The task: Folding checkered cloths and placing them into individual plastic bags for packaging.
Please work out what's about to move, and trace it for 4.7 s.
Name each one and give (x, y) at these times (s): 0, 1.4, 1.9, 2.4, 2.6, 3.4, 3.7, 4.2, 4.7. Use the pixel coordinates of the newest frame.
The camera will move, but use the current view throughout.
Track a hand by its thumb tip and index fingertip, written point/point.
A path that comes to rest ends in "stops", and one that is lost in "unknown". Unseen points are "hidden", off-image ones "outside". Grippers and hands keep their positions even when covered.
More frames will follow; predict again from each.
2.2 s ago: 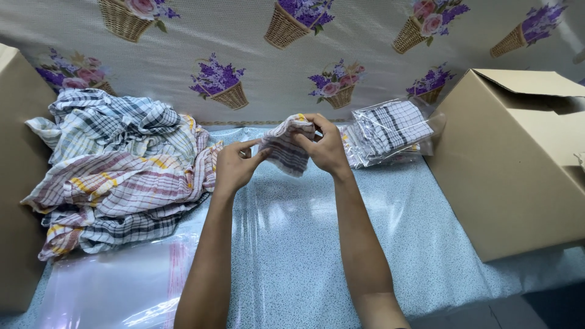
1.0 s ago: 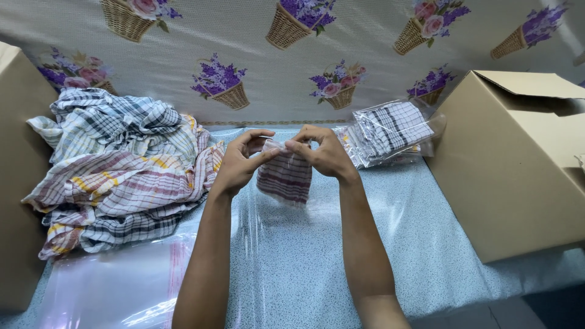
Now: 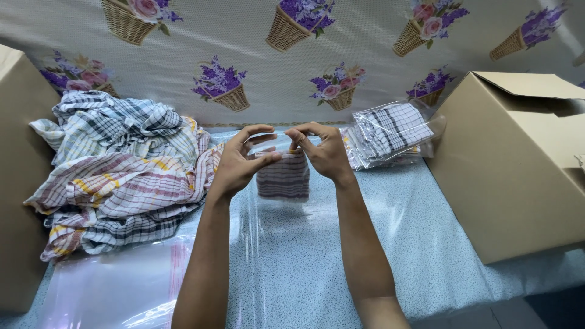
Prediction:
folded maroon-striped cloth in clear plastic bag: (282, 172) (273, 186) (272, 188) (278, 155) (333, 112) (398, 120) (404, 116) (404, 122) (400, 124)
left hand: (281, 155)/(271, 127) (288, 171)/(282, 139) (278, 165)/(276, 137) (260, 140)/(239, 110) (266, 139)/(249, 122) (293, 172)/(285, 159) (294, 173)/(285, 159) (294, 173)/(290, 164) (281, 165)/(269, 151)
right hand: (288, 130)/(285, 138) (266, 171)/(273, 163) (275, 166)/(275, 138) (294, 150)/(300, 109) (360, 114)/(374, 93) (425, 133)/(457, 131) (425, 133)/(433, 129) (410, 134)/(419, 121) (309, 158)/(305, 151)

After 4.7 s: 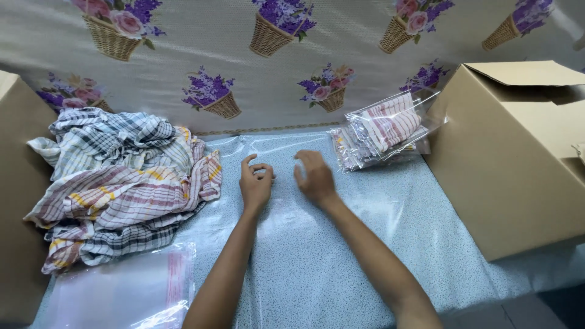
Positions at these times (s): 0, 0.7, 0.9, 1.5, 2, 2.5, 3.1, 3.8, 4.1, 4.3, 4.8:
white checkered cloth with maroon and yellow stripes: (207, 174) (199, 165) (209, 156) (301, 159) (277, 154) (295, 172) (273, 149) (274, 182) (278, 183) (276, 185) (269, 185)
left hand: (270, 170)/(257, 158) (206, 161)/(187, 172) (222, 153)/(204, 156) (302, 184)/(291, 155) (250, 146)/(245, 148) (260, 178)/(256, 160) (240, 159)/(234, 158) (275, 188)/(258, 165) (278, 195)/(236, 164) (263, 167)/(247, 158) (270, 179)/(228, 158)
right hand: (298, 162)/(295, 155) (280, 178)/(279, 176) (279, 178)/(280, 175) (289, 177)/(295, 175) (292, 163)/(299, 159) (334, 152)/(338, 151) (311, 169)/(310, 153) (299, 201)/(301, 186) (335, 194)/(336, 190) (324, 180)/(323, 172) (278, 163)/(289, 148)

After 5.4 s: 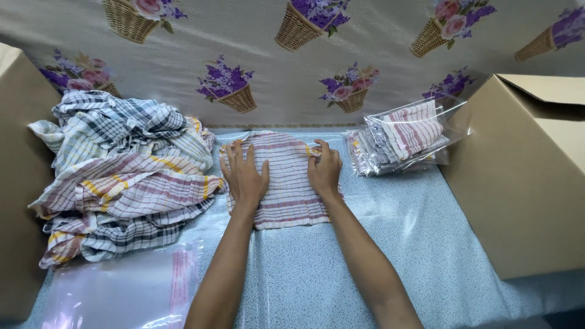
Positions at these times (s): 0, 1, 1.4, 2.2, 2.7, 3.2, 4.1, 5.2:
white checkered cloth with maroon and yellow stripes: (282, 180) (279, 186) (281, 187) (282, 182) (282, 178) (279, 179) (281, 169) (286, 194)
left hand: (269, 161)/(252, 148) (275, 173)/(256, 153) (276, 173)/(258, 152) (271, 168)/(255, 151) (269, 165)/(254, 151) (254, 157)/(249, 148) (271, 160)/(277, 150) (235, 148)/(228, 137)
right hand: (312, 160)/(313, 142) (317, 163)/(316, 152) (317, 160)/(316, 157) (294, 166)/(297, 143) (278, 170)/(288, 154) (297, 160)/(310, 146) (290, 182)/(288, 163) (320, 154)/(335, 138)

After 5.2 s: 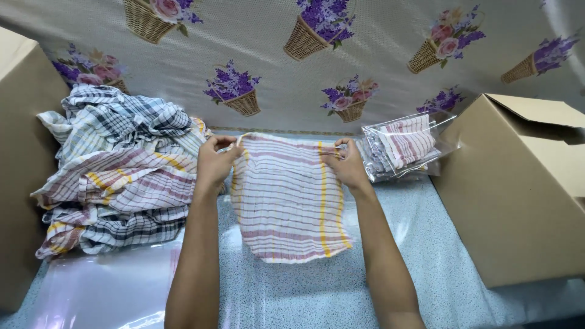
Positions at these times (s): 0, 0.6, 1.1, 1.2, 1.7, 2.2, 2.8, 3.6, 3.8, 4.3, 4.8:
left hand: (240, 149)/(233, 139) (244, 152)/(238, 142) (262, 169)/(253, 156) (263, 168)/(255, 156) (248, 166)/(245, 157) (253, 165)/(248, 157) (255, 167)/(249, 157) (285, 182)/(263, 154) (287, 183)/(264, 153) (282, 178)/(266, 156) (286, 177)/(265, 155)
right hand: (321, 160)/(336, 145) (311, 171)/(318, 148) (316, 169)/(313, 164) (314, 168)/(311, 162) (246, 237)/(238, 219) (266, 204)/(263, 204) (256, 196)/(257, 211) (320, 165)/(319, 162) (317, 159)/(325, 149) (282, 177)/(281, 166) (298, 170)/(307, 159)

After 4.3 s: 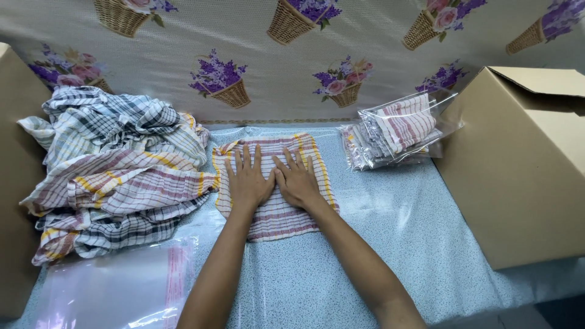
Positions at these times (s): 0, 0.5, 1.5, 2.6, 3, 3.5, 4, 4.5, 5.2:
left hand: (275, 170)/(258, 147) (278, 168)/(256, 147) (274, 165)/(260, 149) (277, 165)/(254, 148) (281, 168)/(259, 149) (277, 167)/(257, 148) (282, 171)/(276, 152) (282, 171)/(272, 152) (281, 172)/(262, 150)
right hand: (274, 168)/(273, 157) (290, 160)/(300, 147) (279, 166)/(286, 150) (286, 167)/(296, 148) (283, 170)/(287, 150) (285, 167)/(298, 148) (284, 169)/(281, 152) (283, 169)/(286, 151) (284, 167)/(293, 150)

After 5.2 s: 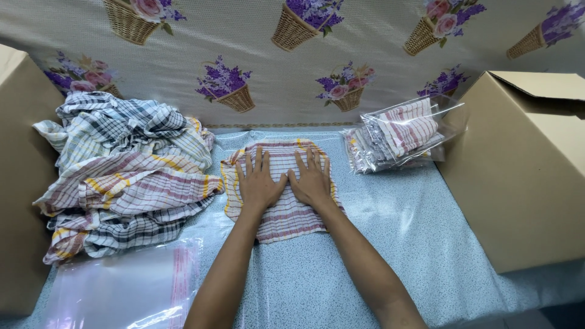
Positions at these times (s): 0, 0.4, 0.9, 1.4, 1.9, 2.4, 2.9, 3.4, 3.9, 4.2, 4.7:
white checkered cloth with maroon and yellow stripes: (282, 189) (281, 189) (280, 189) (281, 187) (292, 125) (283, 178) (286, 182) (278, 184) (271, 191) (271, 193) (276, 190)
left hand: (285, 175)/(267, 153) (286, 177)/(265, 152) (286, 172)/(259, 151) (249, 165)/(236, 146) (233, 125)/(231, 118) (248, 156)/(227, 164) (251, 190)/(253, 175) (288, 188)/(259, 152) (271, 170)/(239, 145) (244, 163)/(243, 152) (260, 165)/(261, 159)
right hand: (288, 170)/(297, 154) (287, 173)/(288, 156) (289, 170)/(300, 153) (309, 159)/(316, 139) (349, 117)/(350, 114) (321, 199)/(315, 188) (313, 205)/(309, 198) (291, 211)/(284, 199) (292, 236)/(288, 233) (290, 199)/(288, 193) (287, 179)/(298, 163)

